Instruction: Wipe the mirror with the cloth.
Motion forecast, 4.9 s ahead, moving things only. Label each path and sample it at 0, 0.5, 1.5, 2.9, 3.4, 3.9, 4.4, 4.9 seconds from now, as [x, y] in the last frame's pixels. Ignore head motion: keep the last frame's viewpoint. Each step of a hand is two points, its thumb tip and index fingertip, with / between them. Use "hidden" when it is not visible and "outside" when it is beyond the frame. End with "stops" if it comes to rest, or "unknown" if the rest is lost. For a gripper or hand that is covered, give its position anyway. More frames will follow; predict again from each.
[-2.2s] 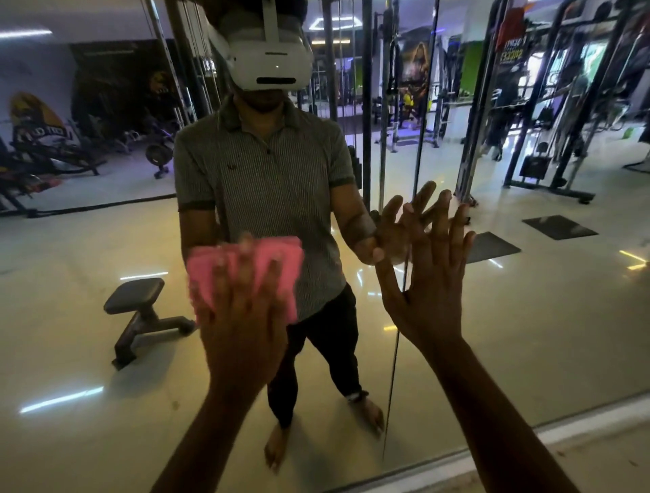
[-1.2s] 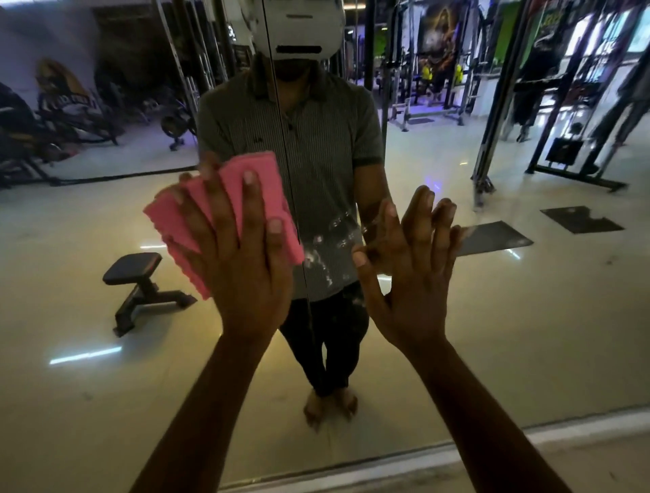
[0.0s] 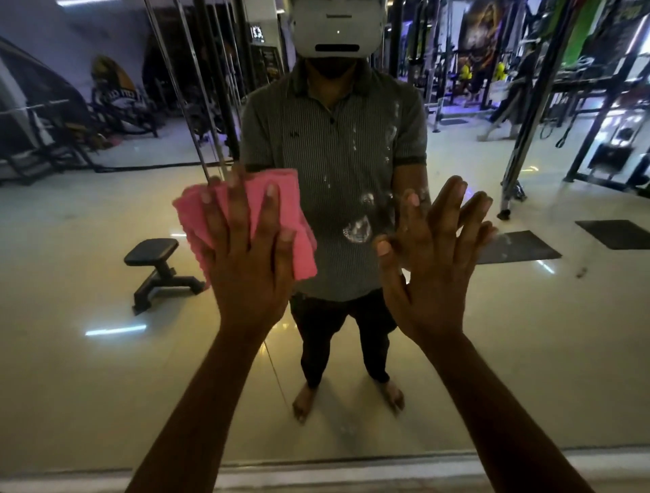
pink cloth: [246, 224] [274, 289] [277, 200] [345, 236] [338, 204] [369, 165] [394, 196] [379, 227]
left hand: [285, 233]/[256, 191] [302, 311]/[302, 273] [327, 206]/[301, 154] [373, 257]/[380, 212] [373, 215]/[359, 164] [417, 168]/[400, 111] [438, 216]/[434, 159] [406, 249]/[413, 200]
right hand: [389, 237]/[427, 194] [389, 239]/[428, 199] [392, 244]/[429, 196] [459, 222]/[495, 168] [461, 223]/[494, 169] [463, 225]/[498, 169] [468, 224]/[512, 168] [494, 214]/[544, 158]

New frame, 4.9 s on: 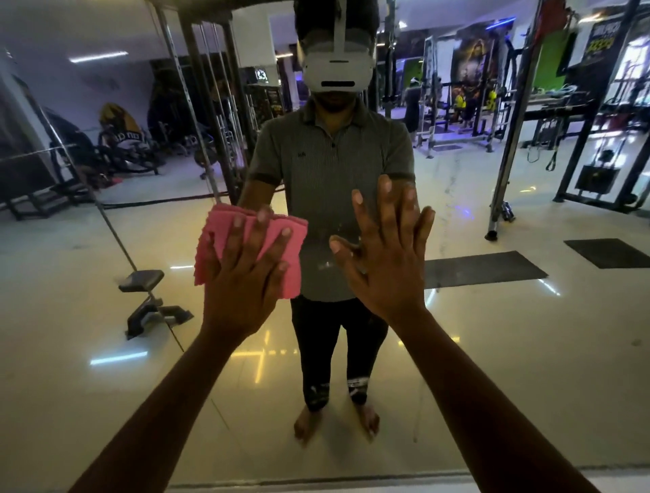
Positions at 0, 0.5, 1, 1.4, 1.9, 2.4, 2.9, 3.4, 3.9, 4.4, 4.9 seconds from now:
pink cloth: [250, 251] [233, 249] [241, 237] [283, 229] [355, 203] [407, 250] [398, 245] [380, 228] [358, 200] [383, 197] [433, 220]
left hand: [281, 269]/[274, 229] [262, 256]/[239, 219] [275, 238]/[249, 203] [318, 232]/[293, 192] [387, 203]/[369, 162] [431, 269]/[441, 229] [422, 267]/[434, 228] [409, 243]/[410, 202] [387, 205]/[377, 161] [423, 202]/[409, 157] [463, 227]/[454, 186]
right hand: [340, 239]/[369, 194] [344, 239]/[372, 195] [344, 237]/[372, 193] [414, 230]/[447, 188] [449, 227]/[485, 179] [481, 210]/[524, 163] [487, 212]/[526, 164] [491, 215]/[527, 165] [494, 213]/[530, 166] [498, 216]/[529, 169] [558, 223]/[595, 178]

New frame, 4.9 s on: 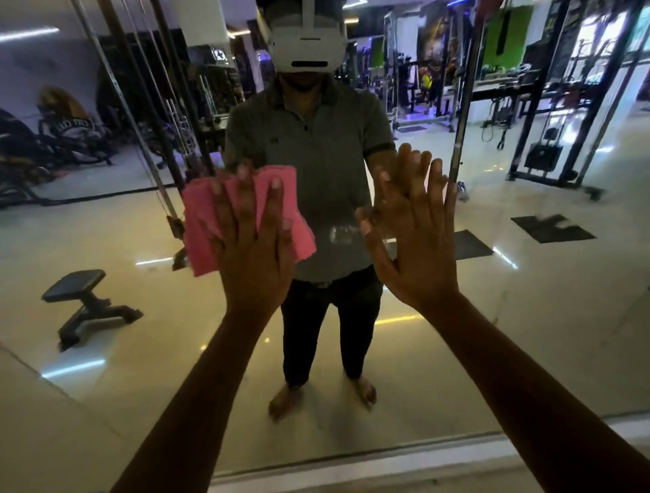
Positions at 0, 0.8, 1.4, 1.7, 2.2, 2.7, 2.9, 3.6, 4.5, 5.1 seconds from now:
pink cloth: [248, 219] [295, 258] [347, 258] [359, 236] [347, 234] [368, 215] [365, 235] [410, 230] [441, 179] [482, 216]
left hand: [288, 224]/[264, 182] [327, 262]/[308, 232] [377, 273]/[369, 236] [390, 248]/[386, 211] [375, 243]/[372, 206] [403, 223]/[395, 181] [398, 252]/[396, 215] [438, 251]/[441, 210] [466, 184]/[456, 144] [507, 239]/[519, 198]
right hand: [374, 216]/[400, 170] [385, 222]/[413, 174] [441, 214]/[471, 167] [439, 213]/[468, 167] [454, 207]/[469, 167] [455, 207]/[470, 167] [459, 206]/[470, 168] [519, 196]/[552, 152] [554, 185]/[583, 139] [564, 185]/[590, 140]

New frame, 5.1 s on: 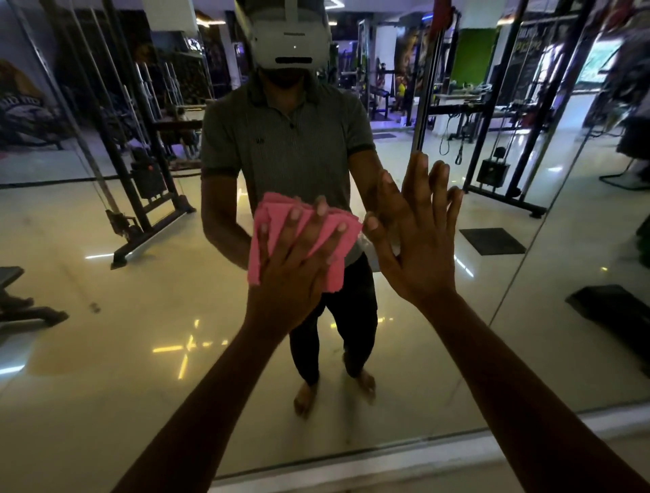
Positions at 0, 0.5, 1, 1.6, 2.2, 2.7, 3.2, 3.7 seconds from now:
pink cloth: [303, 242] [294, 218] [378, 203] [374, 243] [415, 253] [383, 214] [418, 194] [463, 234]
left hand: [332, 265]/[334, 226] [330, 224]/[313, 182] [411, 209]/[403, 165] [402, 250]/[393, 213] [440, 275]/[446, 236] [407, 221]/[405, 181] [451, 205]/[446, 161] [488, 255]/[494, 214]
right hand: [378, 215]/[401, 173] [424, 214]/[450, 171] [472, 199]/[500, 154] [479, 203]/[502, 163] [481, 207]/[501, 165] [484, 208]/[504, 166] [489, 208]/[510, 165] [542, 211]/[563, 171]

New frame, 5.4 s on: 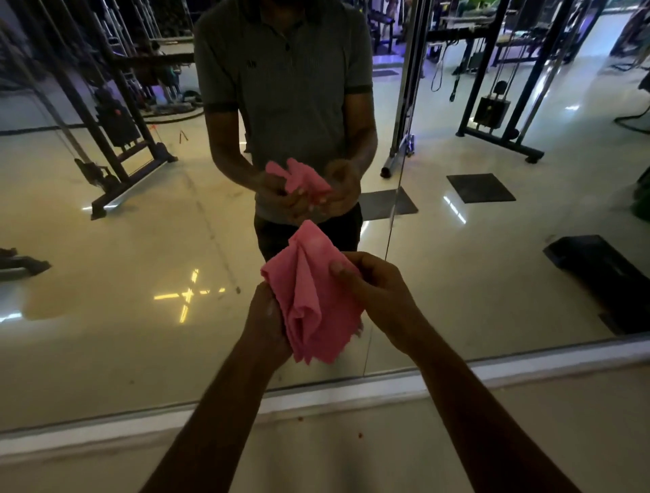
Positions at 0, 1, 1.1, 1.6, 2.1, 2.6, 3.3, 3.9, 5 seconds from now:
pink cloth: [311, 292] [333, 301] [341, 299] [358, 242] [342, 239] [305, 212] [233, 177] [290, 224] [350, 283]
left hand: [282, 275]/[302, 274] [310, 300]/[310, 296] [321, 302]/[317, 297] [288, 273]/[280, 262] [254, 245]/[232, 210] [226, 239]/[193, 206] [170, 229]/[145, 194] [175, 234]/[150, 199] [281, 273]/[268, 247]
right hand: [333, 260]/[329, 258] [354, 287]/[362, 284] [366, 284]/[371, 282] [335, 248]/[365, 233] [307, 247]/[357, 225] [268, 224]/[307, 194] [199, 196]/[216, 155] [264, 242]/[291, 204] [321, 303]/[338, 276]

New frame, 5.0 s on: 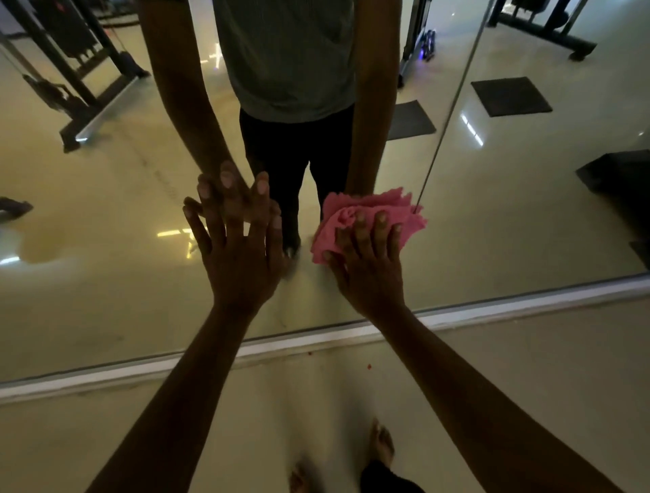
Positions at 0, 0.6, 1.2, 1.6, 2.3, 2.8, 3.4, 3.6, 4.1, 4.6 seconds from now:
pink cloth: [368, 226] [375, 219] [360, 246] [359, 239] [335, 246] [344, 231] [346, 252] [382, 219] [367, 217] [302, 253]
left hand: [270, 216]/[244, 178] [276, 241]/[260, 212] [273, 247]/[258, 217] [265, 249]/[255, 219] [250, 257]/[247, 226] [251, 255]/[246, 227] [260, 258]/[248, 229] [292, 257]/[284, 227] [283, 243]/[266, 210] [208, 265]/[174, 239]
right hand: [328, 253]/[352, 217] [344, 236]/[378, 204] [337, 267]/[340, 242] [334, 262]/[333, 235] [307, 268]/[310, 243] [308, 249]/[341, 217] [320, 274]/[327, 248] [348, 236]/[385, 202] [325, 240]/[349, 201] [285, 280]/[274, 254]

